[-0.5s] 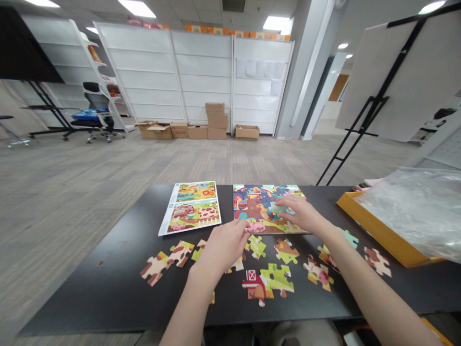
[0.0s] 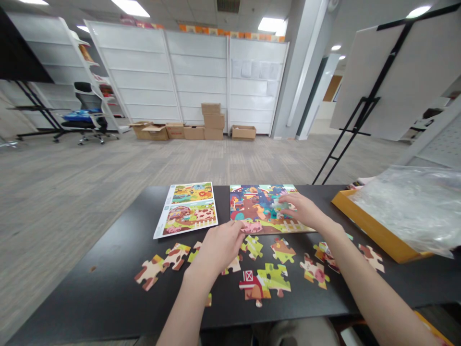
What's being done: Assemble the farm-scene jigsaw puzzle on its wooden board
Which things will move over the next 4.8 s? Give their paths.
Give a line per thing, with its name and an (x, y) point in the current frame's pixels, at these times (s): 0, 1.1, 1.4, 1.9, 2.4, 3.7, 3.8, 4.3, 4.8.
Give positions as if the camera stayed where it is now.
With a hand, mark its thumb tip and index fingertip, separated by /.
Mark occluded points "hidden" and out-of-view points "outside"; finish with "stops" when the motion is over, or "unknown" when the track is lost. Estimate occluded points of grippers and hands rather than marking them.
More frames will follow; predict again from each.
pale green and blue puzzle piece: (282, 206) (269, 188) (269, 189) (269, 187) (268, 189) stops
left hand: (242, 233)/(243, 232) (241, 228)/(243, 229) (241, 228)/(242, 229) (240, 228)/(242, 228) (241, 228)/(242, 229) (238, 228)/(240, 228) (237, 228)/(239, 228) (219, 226)/(222, 222) (185, 243)/(188, 240)
right hand: (282, 210)/(278, 205) (276, 190)/(273, 188) (276, 191)/(272, 190) (278, 186)/(274, 183) (276, 192)/(271, 187) (270, 185)/(265, 182) (273, 182)/(268, 179) (287, 190)/(285, 187) (283, 196)/(279, 192)

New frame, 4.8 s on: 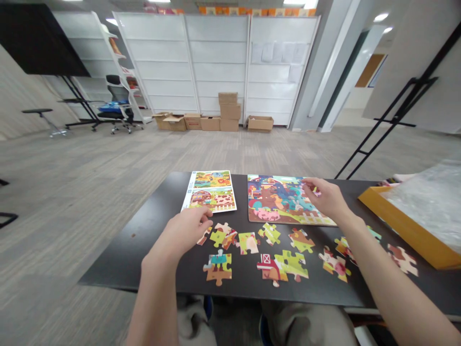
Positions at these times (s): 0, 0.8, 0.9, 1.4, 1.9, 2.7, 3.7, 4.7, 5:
cream and lime-green puzzle piece: (247, 243) (252, 243) (252, 242) (271, 218) (284, 219) (271, 199) (254, 199) stops
left hand: (208, 222)/(210, 220) (249, 250)/(253, 236) (250, 245)/(254, 235) (274, 232)/(277, 229) (284, 224)/(288, 217) (271, 247)/(269, 231) (271, 252)/(267, 236) stops
right hand: (305, 187)/(300, 183) (301, 190)/(295, 187) (301, 191)/(295, 187) (287, 199)/(283, 196) (289, 219)/(288, 218) (271, 195)/(273, 193) (256, 196)/(256, 192) (257, 207)/(254, 198) (256, 208)/(253, 197)

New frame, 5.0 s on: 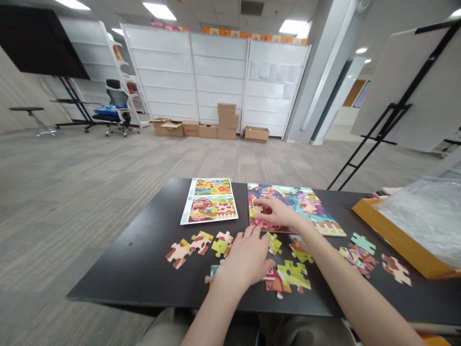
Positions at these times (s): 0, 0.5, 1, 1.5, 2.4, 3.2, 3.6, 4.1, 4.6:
left hand: (274, 260)/(269, 244) (273, 260)/(268, 246) (274, 244)/(265, 229) (274, 244)/(264, 226) (273, 245)/(265, 227) (276, 237)/(263, 223) (277, 236)/(262, 222) (275, 237)/(263, 221) (271, 237)/(262, 223)
right hand: (257, 216)/(254, 206) (256, 214)/(255, 207) (257, 212)/(254, 205) (265, 207)/(254, 204) (260, 209)/(262, 210) (260, 213)/(259, 211) stops

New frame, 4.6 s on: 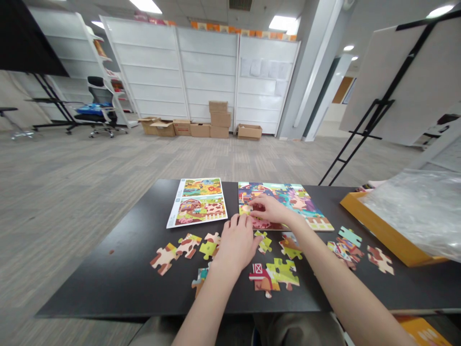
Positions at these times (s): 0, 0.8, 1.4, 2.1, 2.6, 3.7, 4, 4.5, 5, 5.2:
brown-spotted cow puzzle piece: (189, 245) (189, 245) (189, 245) (189, 245) (189, 245) (190, 244) (191, 244) (238, 233) (252, 221) (255, 221)
left hand: (261, 236)/(252, 222) (243, 232)/(250, 222) (246, 234)/(251, 221) (247, 235)/(252, 221) (249, 234)/(252, 222) (190, 255)/(187, 234) (190, 257)/(189, 236) (232, 246)/(241, 217) (249, 230)/(252, 216) (249, 229)/(251, 218)
right hand: (251, 213)/(248, 207) (252, 201)/(249, 200) (250, 201)/(247, 200) (250, 203)/(244, 203) (247, 208)/(244, 208) (252, 198)/(244, 198) (259, 200)/(252, 200) (252, 217)/(250, 223) (256, 216)/(256, 219) (255, 218)/(255, 218)

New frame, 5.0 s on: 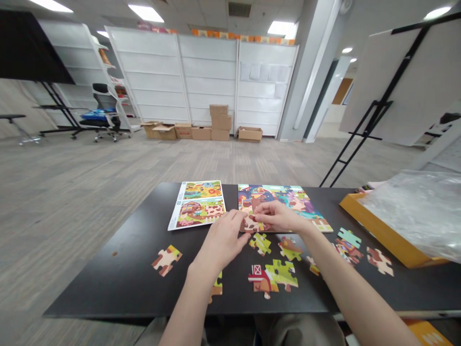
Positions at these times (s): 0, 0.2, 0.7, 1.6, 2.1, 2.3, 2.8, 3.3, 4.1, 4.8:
brown-spotted cow puzzle piece: (251, 223) (253, 223) (300, 199) (315, 211) (313, 212) (313, 212) (312, 211) (312, 212) (312, 208) (313, 207)
left hand: (248, 232)/(251, 218) (248, 231)/(250, 220) (261, 228)/(263, 218) (255, 227)/(254, 218) (255, 227)/(255, 219) (254, 227)/(255, 219) (255, 229)/(255, 220) (256, 229)/(256, 221) stops
right hand: (255, 218)/(255, 221) (254, 220)/(254, 220) (304, 197)/(303, 195) (317, 210)/(316, 208) (315, 211)/(315, 209) (315, 212)/(315, 210) (314, 212)/(314, 210) (314, 213)/(314, 210) (317, 209)/(316, 206) (319, 203)/(319, 202)

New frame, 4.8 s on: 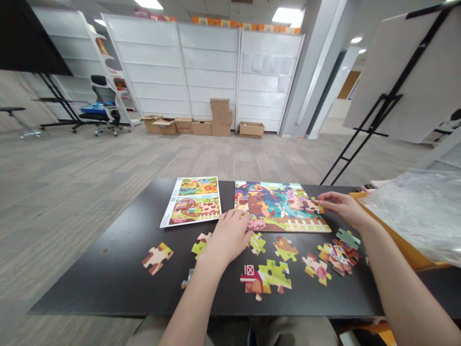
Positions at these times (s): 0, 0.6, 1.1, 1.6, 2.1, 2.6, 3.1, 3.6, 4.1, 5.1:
right hand: (318, 202)/(318, 201) (312, 203)/(313, 202) (310, 204)/(312, 203) (313, 201)/(313, 202) (308, 207)/(309, 205) (309, 211)/(308, 203) (313, 208)/(314, 202) (309, 204)/(308, 202) (304, 207)/(301, 204) (303, 209)/(299, 203)

